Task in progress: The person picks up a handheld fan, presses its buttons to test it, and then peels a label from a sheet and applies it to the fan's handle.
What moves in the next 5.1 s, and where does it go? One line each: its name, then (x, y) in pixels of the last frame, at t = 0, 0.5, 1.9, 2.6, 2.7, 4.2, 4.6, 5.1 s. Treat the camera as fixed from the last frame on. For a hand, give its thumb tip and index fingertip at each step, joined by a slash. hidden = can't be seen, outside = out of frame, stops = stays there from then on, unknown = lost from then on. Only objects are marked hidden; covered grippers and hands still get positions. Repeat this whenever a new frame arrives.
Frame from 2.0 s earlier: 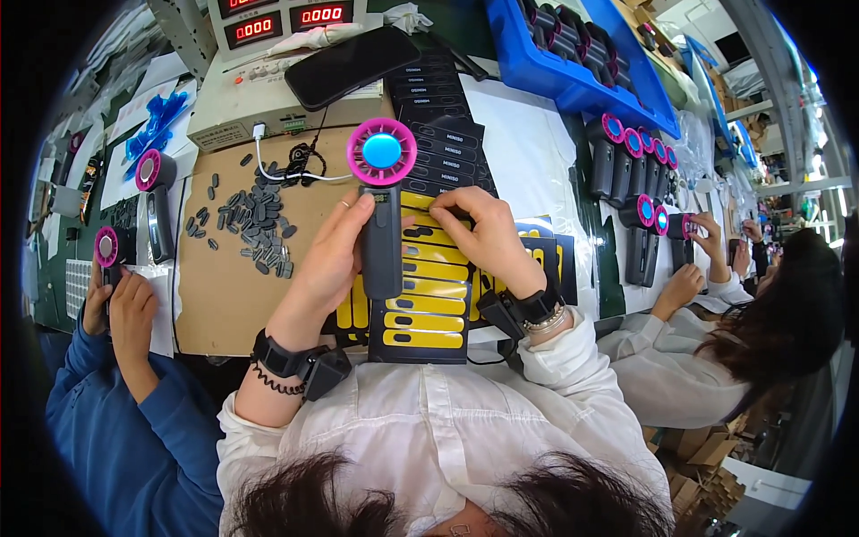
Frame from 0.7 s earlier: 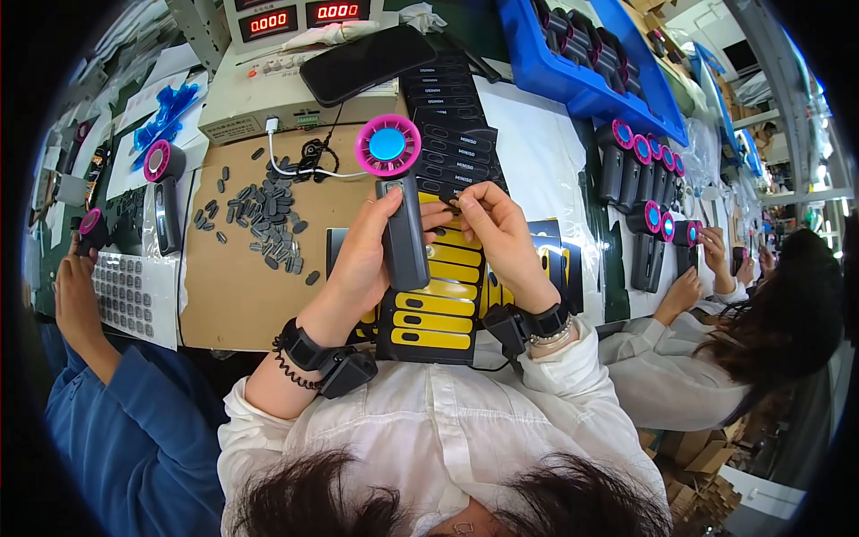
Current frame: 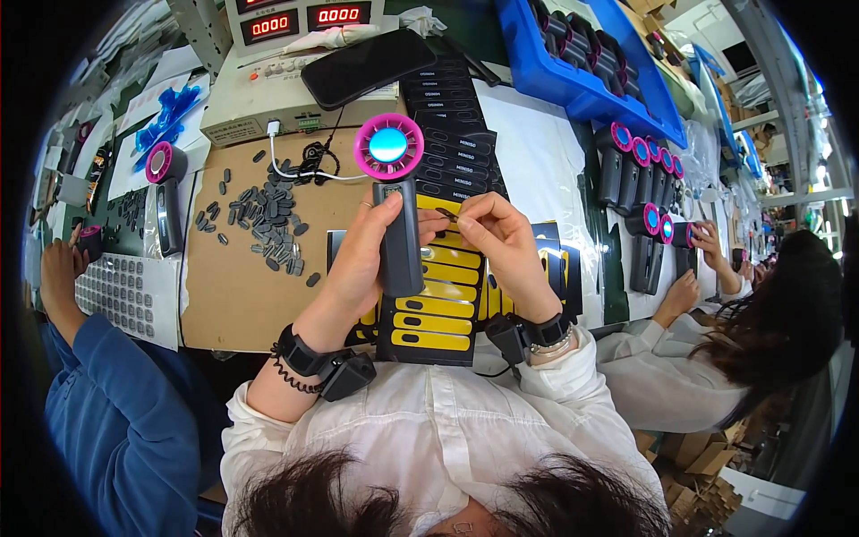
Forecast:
handheld fan with pink head and dark handle: (396, 203) (386, 197) (372, 203) (404, 222) (404, 222) (354, 209) (333, 209) (328, 214)
black MINISO label: (455, 219) (486, 220) (455, 237) (459, 262) (458, 262) (408, 242) (377, 256) (372, 261)
left hand: (393, 195)/(412, 202) (383, 183)/(405, 197) (381, 198)/(385, 194) (440, 257)/(417, 213) (440, 259)/(418, 214) (305, 208)/(375, 188) (276, 220)/(360, 169) (265, 243)/(359, 181)
right hand: (463, 223)/(464, 224) (474, 223)/(484, 200) (458, 250)/(452, 222) (455, 272)/(452, 240) (454, 272)/(451, 241) (432, 281)/(428, 258) (411, 297)/(402, 271) (402, 300)/(393, 277)

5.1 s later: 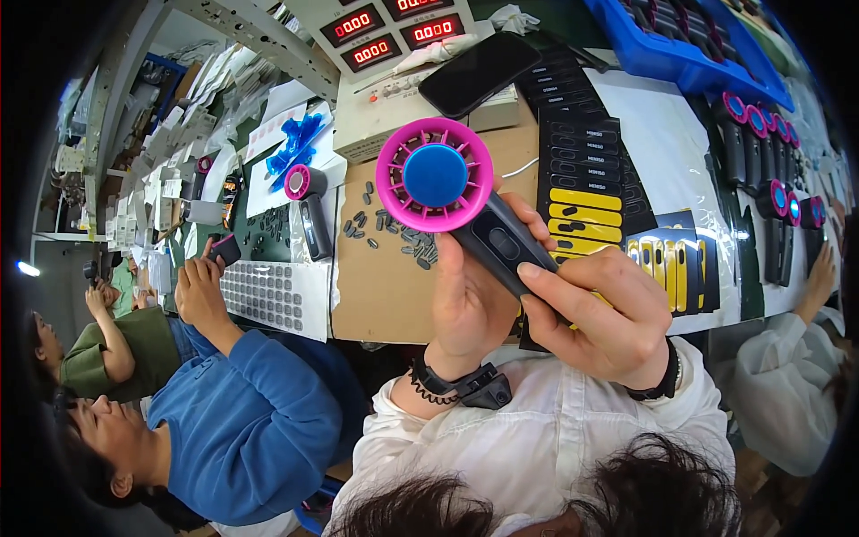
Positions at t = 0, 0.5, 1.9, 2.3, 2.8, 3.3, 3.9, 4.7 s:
left hand: (415, 244)/(496, 184) (416, 243)/(497, 184) (513, 257)/(495, 175) (515, 260)/(493, 178) (518, 267)/(499, 179) (512, 270)/(495, 179) (510, 271)/(495, 180) (501, 275)/(484, 182)

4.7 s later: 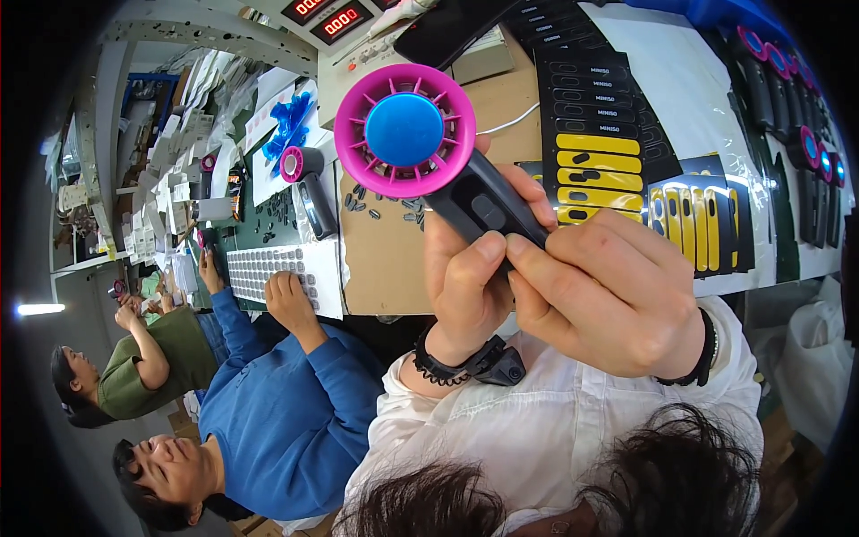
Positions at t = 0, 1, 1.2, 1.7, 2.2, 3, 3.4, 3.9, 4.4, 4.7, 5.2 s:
handheld fan with pink head and dark handle: (451, 180) (443, 160) (440, 167) (446, 168) (430, 172) (436, 174) (440, 173) (442, 173) (445, 174) (447, 172) (454, 169)
black MINISO label: (499, 226) (483, 202) (485, 206) (491, 212) (477, 213) (470, 220) (471, 217) (474, 217) (470, 215) (473, 214) (484, 210)
left hand: (485, 246)/(463, 136) (457, 189)/(461, 132) (453, 208)/(460, 129) (476, 211)/(473, 140) (447, 201)/(458, 141) (473, 210)/(465, 143) (472, 205)/(464, 145) unknown
right hand: (541, 253)/(531, 241) (522, 251)/(512, 223) (527, 257)/(515, 228) (535, 262)/(521, 230) (539, 276)/(524, 243) (516, 286)/(502, 260) (517, 285)/(502, 260) (516, 284)/(499, 257) (509, 279)/(490, 251) (505, 276)/(488, 250) unknown

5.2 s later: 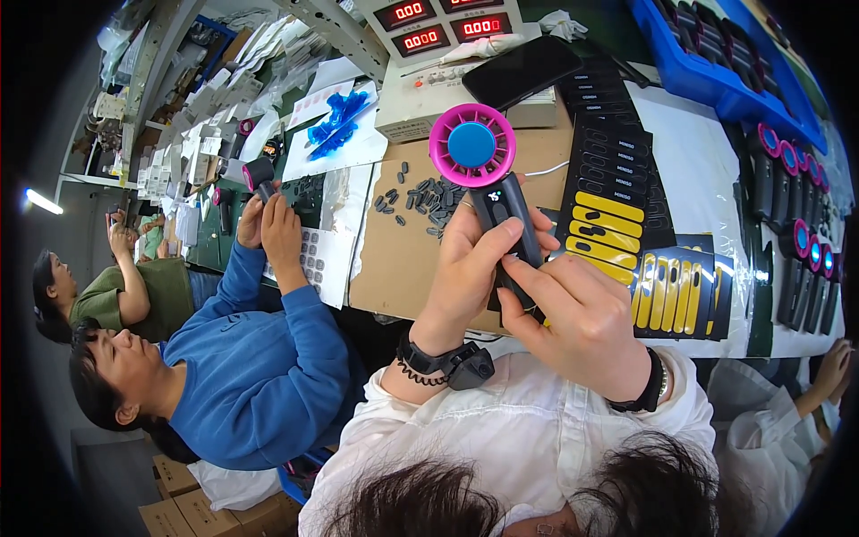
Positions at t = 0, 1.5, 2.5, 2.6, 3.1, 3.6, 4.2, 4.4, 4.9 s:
handheld fan with pink head and dark handle: (495, 196) (516, 203) (504, 204) (499, 203) (507, 207) (534, 205) (515, 193) (512, 195) (522, 202)
black MINISO label: (510, 235) (513, 237) (532, 247) (529, 247) (525, 242) (551, 230) (548, 228) (544, 229) (565, 191)
left hand: (513, 219)/(510, 176) (471, 231)/(535, 184) (509, 258)/(509, 192) (507, 261)/(502, 192) (505, 244)/(528, 205) (536, 236)/(546, 202) (534, 222)/(521, 187) (529, 222)/(513, 189) (534, 228)/(531, 197)

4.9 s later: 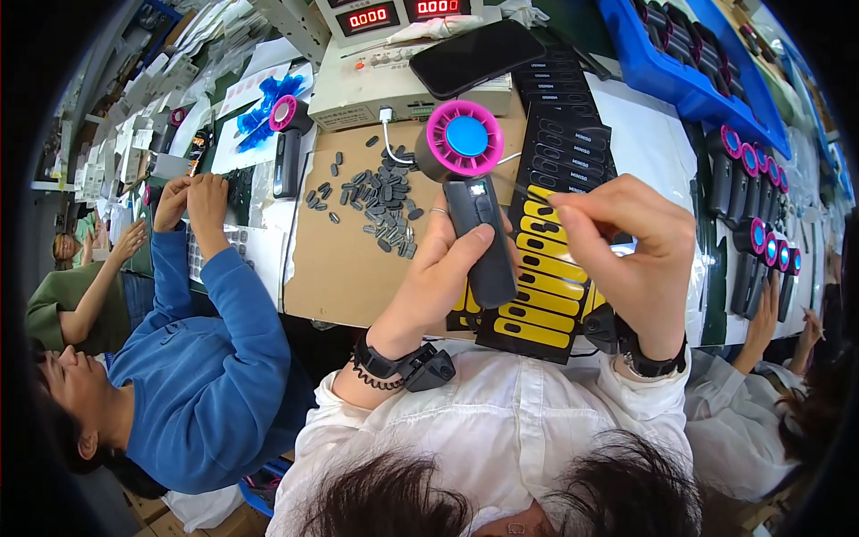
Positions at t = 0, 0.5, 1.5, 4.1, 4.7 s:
handheld fan with pink head and dark handle: (474, 200) (470, 203) (480, 208) (446, 188) hidden
black MINISO label: (529, 192) (572, 183) (521, 274) (491, 229) (491, 227)
left hand: (488, 229)/(484, 193) (479, 232)/(497, 194) (452, 205)/(498, 196) (419, 215)/(470, 159) unknown
right hand: (573, 217)/(567, 202) (614, 210)/(601, 197) (539, 290)/(537, 248) (516, 276)/(515, 238) (514, 273)/(513, 237)

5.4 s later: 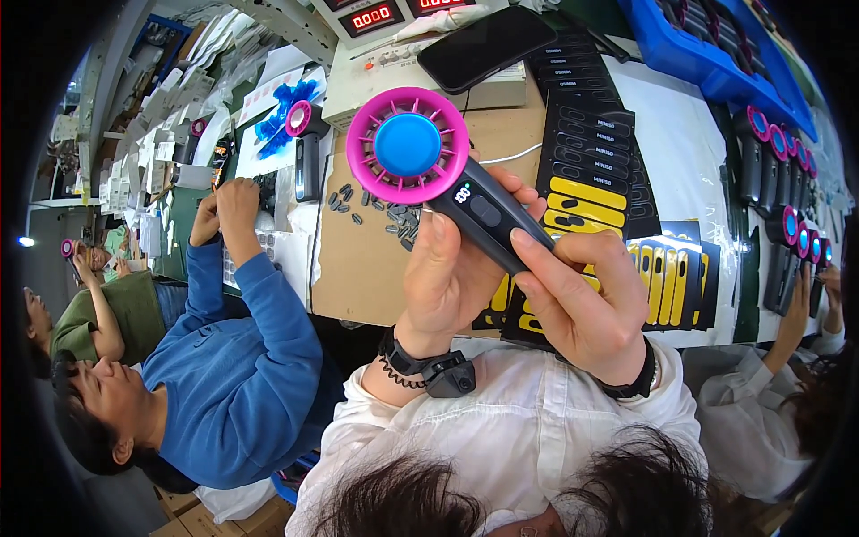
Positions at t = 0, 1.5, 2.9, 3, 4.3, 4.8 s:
handheld fan with pink head and dark handle: hidden (469, 181) (468, 201) stops
black MINISO label: (501, 226) (499, 211) (485, 245) stops
right hand: (527, 274)/(522, 238) (523, 261)/(520, 224) (494, 314)/(486, 282) (491, 315)/(485, 281) (494, 315)/(502, 277) (489, 326)/(496, 286)

